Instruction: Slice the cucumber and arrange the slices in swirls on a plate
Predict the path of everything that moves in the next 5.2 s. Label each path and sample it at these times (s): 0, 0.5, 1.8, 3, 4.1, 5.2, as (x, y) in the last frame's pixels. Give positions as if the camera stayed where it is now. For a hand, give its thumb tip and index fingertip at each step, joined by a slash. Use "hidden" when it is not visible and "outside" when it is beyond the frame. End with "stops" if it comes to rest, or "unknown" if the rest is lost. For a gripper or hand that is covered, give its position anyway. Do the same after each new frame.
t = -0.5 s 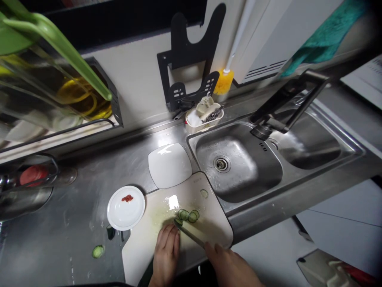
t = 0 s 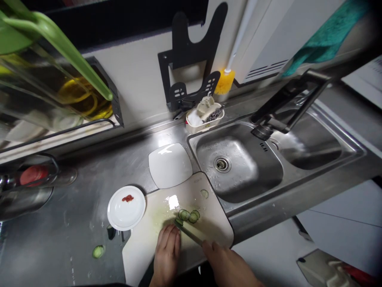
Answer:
right hand: (220, 256)/(204, 252) (214, 250)/(200, 248) (226, 262)/(207, 253) (215, 252)/(201, 248) (226, 264)/(208, 256) (219, 259)/(205, 255)

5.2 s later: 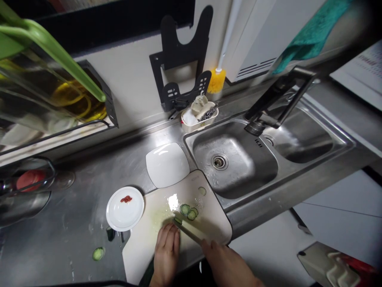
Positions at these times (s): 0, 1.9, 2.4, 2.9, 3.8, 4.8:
kitchen knife: (191, 234) (193, 237) (191, 235) (188, 228) (185, 222) (190, 232)
long green cucumber: (153, 263) (153, 264) (154, 262) (153, 262) (152, 263) (108, 276)
left hand: (175, 234)/(179, 227) (175, 234)/(178, 227) (175, 234)/(179, 227) (175, 233)/(179, 227) (176, 236)/(178, 224) (124, 257)/(119, 238)
right hand: (218, 253)/(204, 250) (222, 257)/(206, 253) (220, 255)/(204, 252) (212, 248)/(201, 249) (206, 238)/(196, 236) (218, 244)/(202, 233)

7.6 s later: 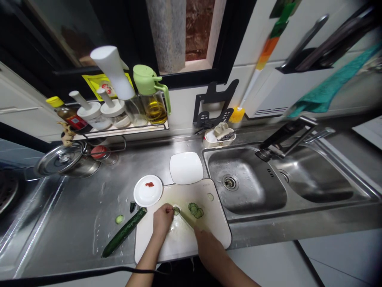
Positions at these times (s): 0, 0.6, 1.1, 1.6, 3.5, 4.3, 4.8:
kitchen knife: hidden (189, 220) (199, 230) (201, 232) hidden (202, 231) (202, 232)
round cucumber slice: (176, 210) (176, 210) (168, 208) (165, 207) (165, 207) hidden hidden
round cucumber slice: hidden hidden hidden (192, 207) (180, 210) (164, 207) (164, 207)
left hand: (171, 211)/(173, 210) (170, 211)/(173, 210) (163, 209)/(166, 207) (190, 212)/(192, 210) (174, 209)/(177, 212) (158, 209)/(160, 212) (188, 210)/(190, 204)

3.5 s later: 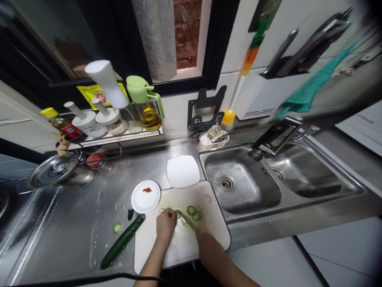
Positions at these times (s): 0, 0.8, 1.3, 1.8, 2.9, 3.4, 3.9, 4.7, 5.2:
kitchen knife: hidden (201, 234) (201, 234) (202, 235) (199, 232) (192, 223) (191, 225) (200, 234) (202, 234)
round cucumber slice: (178, 214) (162, 212) (162, 212) (162, 212) (162, 212) (162, 212) (162, 212) hidden hidden
round cucumber slice: hidden hidden (191, 209) (191, 210) (180, 214) (178, 214) (178, 214) (163, 212) (162, 212)
left hand: (172, 213)/(175, 216) (156, 214)/(158, 218) (186, 213)/(187, 207) (189, 213)/(192, 209) (175, 213)/(177, 217) (172, 214)/(175, 218) (172, 214)/(175, 217) (159, 212)/(160, 211) (188, 211)/(191, 205)

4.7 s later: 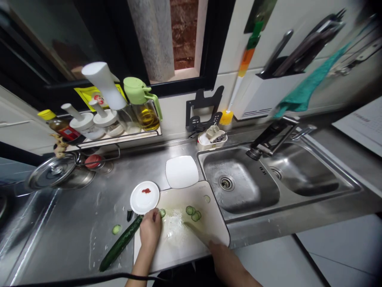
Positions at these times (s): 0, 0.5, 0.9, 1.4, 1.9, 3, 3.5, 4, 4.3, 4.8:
kitchen knife: (199, 234) (201, 234) (201, 234) (199, 233) (191, 224) (195, 231) (199, 234) stops
round cucumber slice: hidden (190, 209) (189, 211) (179, 215) (178, 215) (177, 215) (162, 213) stops
round cucumber slice: hidden hidden hidden hidden hidden hidden hidden (190, 210) (190, 211) (181, 214)
left hand: (158, 213)/(159, 212) (187, 212)/(190, 205) (187, 211)/(190, 211) (175, 215)/(178, 215) (172, 215)/(175, 216) (171, 215)/(174, 217) (156, 213)/(157, 211) (188, 215)/(189, 212) (188, 215)/(190, 213) (175, 215)/(178, 215)
right hand: (221, 254)/(210, 248) (220, 254)/(209, 244) (221, 255)/(210, 247) (220, 253)/(209, 246) (207, 242)/(198, 237) (214, 254)/(204, 245) (220, 256)/(209, 250) stops

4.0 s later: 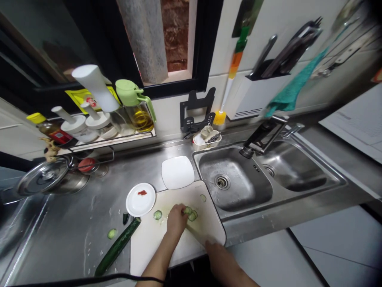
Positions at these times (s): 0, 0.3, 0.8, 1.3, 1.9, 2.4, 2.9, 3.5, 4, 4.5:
kitchen knife: (197, 234) (197, 234) (196, 233) (187, 222) (186, 224) (195, 233) (195, 233) (196, 233) (196, 233) (189, 224)
round cucumber slice: (187, 210) (187, 211) (177, 214) (174, 215) (174, 215) (165, 214) (162, 214) (158, 214) stops
round cucumber slice: hidden hidden (186, 210) (186, 210) (186, 210) (186, 210) (186, 210) (186, 210) (179, 215) (176, 215)
left hand: (184, 215)/(186, 212) (184, 215)/(186, 212) (172, 216)/(174, 215) (168, 216)/(171, 218) (167, 216)/(171, 216) (161, 216)/(163, 216) (168, 211)/(167, 208) (183, 212)/(184, 211) (174, 215)/(176, 216) (170, 216)/(174, 215)
right hand: (217, 253)/(206, 247) (216, 254)/(206, 246) (216, 251)/(206, 246) (204, 240)/(196, 236) (201, 240)/(193, 235) (215, 252)/(205, 247) (214, 253)/(204, 245) (215, 254)/(206, 245) (217, 253)/(206, 247) (205, 242)/(196, 238)

